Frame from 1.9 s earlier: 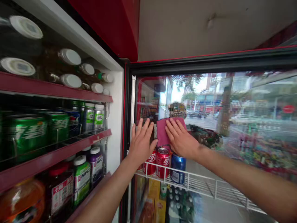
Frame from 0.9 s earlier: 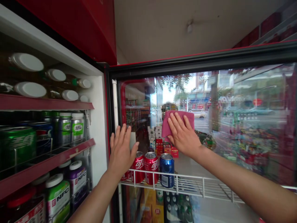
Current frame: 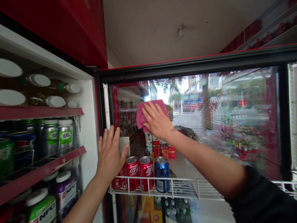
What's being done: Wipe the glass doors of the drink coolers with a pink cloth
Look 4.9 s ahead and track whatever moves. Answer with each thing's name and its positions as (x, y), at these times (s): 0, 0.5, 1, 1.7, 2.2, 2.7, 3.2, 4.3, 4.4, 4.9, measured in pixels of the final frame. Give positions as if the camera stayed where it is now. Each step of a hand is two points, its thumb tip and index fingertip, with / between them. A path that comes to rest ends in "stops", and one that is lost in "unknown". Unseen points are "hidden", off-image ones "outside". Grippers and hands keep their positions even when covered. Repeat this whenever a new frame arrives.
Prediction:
pink cloth: (150, 114) (142, 132) (137, 108) (137, 114) (132, 92) (127, 107) (149, 93) (233, 87) (238, 88) (216, 97)
glass cooler door with black frame: (197, 142) (193, 143) (194, 139) (187, 137) (187, 134) (187, 136) (189, 138) (183, 138) (185, 138) (199, 135)
left hand: (126, 144)/(118, 128) (124, 146)/(118, 129) (121, 139)/(113, 123) (119, 141)/(112, 124) (119, 139)/(112, 122) (118, 138)/(111, 122) (131, 132)/(124, 115) (176, 129)/(169, 111) (181, 130)/(173, 112) (205, 131)/(198, 112)
right hand: (144, 123)/(142, 109) (135, 144)/(131, 130) (128, 117)/(126, 101) (127, 123)/(126, 109) (125, 98)/(123, 88) (123, 116)/(117, 104) (141, 105)/(139, 88) (217, 96)/(226, 78) (220, 96)/(232, 79) (210, 111)/(207, 92)

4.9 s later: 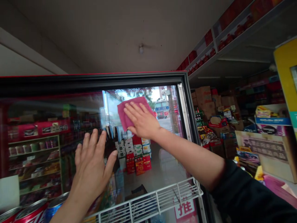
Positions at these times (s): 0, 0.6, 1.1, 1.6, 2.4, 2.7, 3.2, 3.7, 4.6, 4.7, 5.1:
pink cloth: (134, 113) (140, 144) (171, 121) (174, 137) (127, 155) (171, 141) (112, 151) (37, 179) (102, 160) (87, 166) (119, 158)
glass cooler door with black frame: (104, 158) (105, 163) (113, 157) (119, 157) (109, 172) (106, 174) (107, 175) (100, 175) (85, 182) (85, 177) (107, 160)
left hand: (113, 152)/(104, 132) (127, 152)/(118, 134) (133, 153)/(125, 135) (136, 159)/(129, 140) (112, 181)/(100, 160) (92, 199)/(74, 177) outside/(24, 213) outside outside outside/(6, 213) (98, 201)/(82, 174)
right hand: (129, 127)/(124, 109) (138, 160)/(127, 145) (160, 131)/(165, 113) (169, 147)/(165, 131) (126, 172)/(112, 159) (165, 154)/(160, 138) (106, 168)/(93, 151) (25, 203)/(1, 201) (99, 181)/(84, 168) (86, 186)/(67, 176) (120, 176)/(105, 165)

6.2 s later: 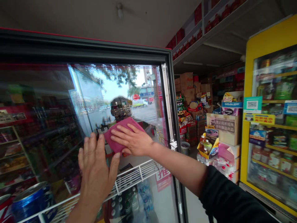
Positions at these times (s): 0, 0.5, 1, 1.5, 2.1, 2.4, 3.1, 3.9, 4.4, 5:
pink cloth: (123, 134) (148, 109) (112, 115) (123, 104) (142, 79) (119, 86) (117, 81) (6, 85) outside outside
glass cooler door with black frame: (97, 139) (86, 140) (87, 134) (85, 133) (80, 134) (83, 133) (59, 151) (37, 158) (15, 167) (23, 174)
left hand: (116, 154)/(101, 136) (114, 151)/(101, 135) (111, 154)/(96, 138) (110, 153)/(95, 138) (111, 153)/(96, 138) (110, 153)/(96, 138) (75, 170)/(49, 154) outside outside unknown
right hand: (121, 150)/(111, 138) (137, 114)/(143, 99) (111, 130)/(99, 115) (118, 118)/(108, 99) (131, 84)/(137, 68) (116, 101)/(106, 84) (105, 89)/(113, 69) outside outside outside

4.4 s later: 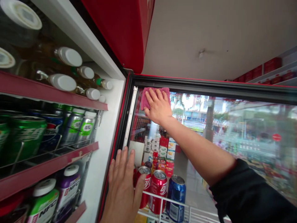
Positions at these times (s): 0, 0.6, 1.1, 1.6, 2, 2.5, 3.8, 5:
pink cloth: (155, 100) (145, 113) (145, 137) (191, 145) (246, 156) (281, 160) (265, 126) (250, 125)
glass cooler door with black frame: (207, 158) (207, 165) (226, 180) (229, 181) (209, 171) (206, 161) (223, 160) (225, 160)
left hand: (138, 174)/(133, 153) (127, 185)/(119, 161) (144, 193)/(134, 166) (194, 206)/(186, 176) (231, 210)/(225, 179) (235, 209)/(227, 178) (228, 207)/(218, 176) (241, 195)/(237, 169)
right hand: (145, 107)/(146, 92) (134, 120)/(135, 105) (139, 152)/(133, 136) (185, 160)/(178, 143) (234, 168)/(227, 149) (256, 163)/(261, 145) (247, 134)/(251, 116) (237, 134)/(237, 117)

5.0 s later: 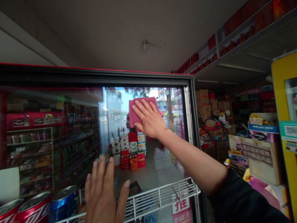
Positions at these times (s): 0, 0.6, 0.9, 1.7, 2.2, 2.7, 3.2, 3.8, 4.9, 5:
pink cloth: (143, 112) (139, 140) (96, 152) (21, 178) (84, 158) (145, 153) (171, 146) (142, 134) (19, 175) (16, 164)
glass cooler door with black frame: (107, 155) (118, 167) (108, 169) (105, 174) (104, 177) (105, 166) (119, 158) (110, 165) (97, 164) (93, 164)
left hand: (122, 182)/(112, 161) (97, 187)/(84, 166) (54, 203)/(31, 181) outside outside/(6, 208) (109, 207)/(96, 181) (129, 213)/(117, 186) (101, 217)/(87, 189) outside outside
right hand: (135, 122)/(132, 106) (132, 152)/(127, 135) (86, 167)/(74, 150) (11, 200)/outside (83, 179)/(62, 174) (143, 170)/(131, 160) (166, 161)/(159, 149) (131, 148)/(130, 129) (1, 205)/outside outside

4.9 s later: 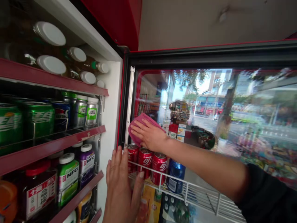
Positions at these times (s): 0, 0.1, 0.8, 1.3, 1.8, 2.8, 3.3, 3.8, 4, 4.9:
pink cloth: (144, 129) (144, 122) (172, 93) (205, 105) (188, 111) (212, 120) outside outside outside outside
glass cooler door with black frame: (209, 146) (209, 144) (223, 144) (217, 145) (206, 139) (229, 136) (239, 137) (285, 145) (287, 149) (262, 148)
left hand: (137, 173)/(126, 151) (135, 170)/(124, 149) (152, 142)/(145, 122) (167, 139)/(161, 117) (196, 141)/(182, 116) (227, 140)/(221, 113) unknown
right hand: (139, 143)/(130, 131) (138, 135)/(131, 122) (160, 104)/(160, 86) (188, 114)/(194, 96) (183, 121)/(178, 106) (212, 132)/(200, 117) (273, 107)/(279, 82) outside outside outside

